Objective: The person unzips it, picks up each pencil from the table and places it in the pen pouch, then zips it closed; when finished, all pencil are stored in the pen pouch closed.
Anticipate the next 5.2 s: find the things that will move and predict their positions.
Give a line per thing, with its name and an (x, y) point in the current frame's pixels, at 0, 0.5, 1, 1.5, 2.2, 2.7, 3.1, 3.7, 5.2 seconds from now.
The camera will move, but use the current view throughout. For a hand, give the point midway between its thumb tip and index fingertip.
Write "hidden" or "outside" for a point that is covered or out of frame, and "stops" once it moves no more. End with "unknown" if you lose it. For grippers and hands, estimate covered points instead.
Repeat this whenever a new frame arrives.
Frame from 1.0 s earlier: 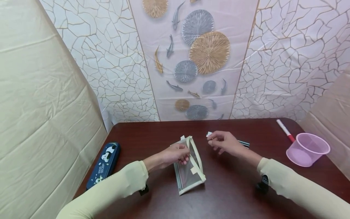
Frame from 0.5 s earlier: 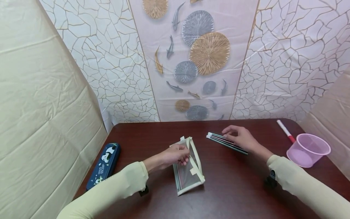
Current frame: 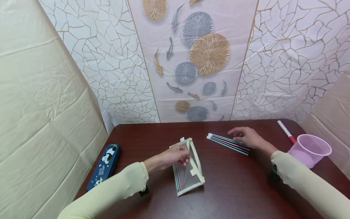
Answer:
blue-green pencil: (230, 139) (230, 139) (229, 139) (229, 138) (229, 136) (214, 138) (205, 158) (198, 162) hidden
right hand: (234, 136) (235, 137) (235, 138) (235, 138) (234, 137) (218, 140) (207, 158) (199, 158) (200, 155)

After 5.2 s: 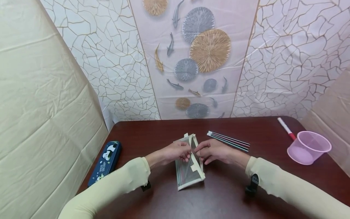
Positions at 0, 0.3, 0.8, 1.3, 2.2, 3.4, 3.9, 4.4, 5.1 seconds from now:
black pencil with white tip: (229, 137) (229, 137) (229, 137) (229, 137) (232, 134) (231, 132) (218, 147) (207, 159) (200, 161)
right hand: (200, 152) (212, 142) (229, 133) (234, 134) (235, 134) (233, 133) (221, 147) (208, 156) (199, 155)

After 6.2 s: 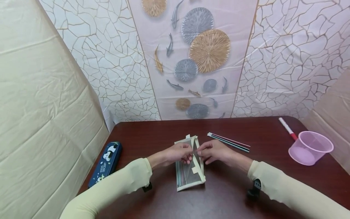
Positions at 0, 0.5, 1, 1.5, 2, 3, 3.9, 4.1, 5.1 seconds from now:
pink pencil: (230, 139) (230, 139) (230, 139) (229, 138) (229, 138) (217, 140) (204, 162) (202, 162) hidden
right hand: (201, 152) (220, 138) (230, 135) (231, 137) (231, 137) (218, 137) (201, 153) (200, 154) (204, 151)

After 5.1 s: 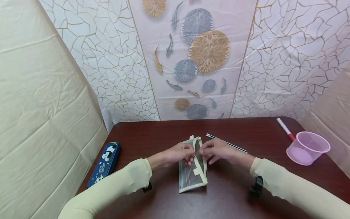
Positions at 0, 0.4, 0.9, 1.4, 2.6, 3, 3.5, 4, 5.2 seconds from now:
black pencil with white tip: (227, 142) (227, 142) (227, 142) (227, 142) (230, 139) (230, 139) (225, 138) (216, 154) (199, 161)
right hand: (203, 151) (216, 140) (228, 136) (229, 137) (229, 137) (229, 136) (224, 135) (216, 149) (197, 154)

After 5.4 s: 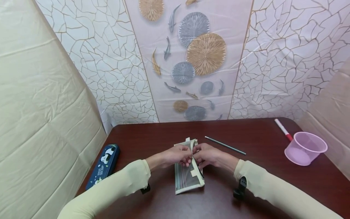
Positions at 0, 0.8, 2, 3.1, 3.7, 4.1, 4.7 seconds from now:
right hand: (196, 156) (194, 155) (205, 148) (225, 142) stops

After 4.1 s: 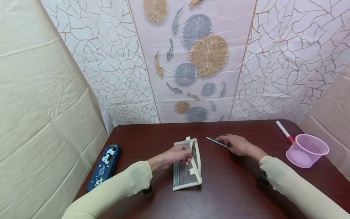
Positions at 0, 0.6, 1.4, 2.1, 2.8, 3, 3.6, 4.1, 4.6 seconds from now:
light teal pencil: (226, 146) (226, 146) (211, 159) (197, 163) (196, 165) hidden hidden hidden hidden
right hand: (225, 143) (225, 142) (210, 153) (197, 154) (194, 156) (193, 157) (196, 156) (205, 169) (204, 175)

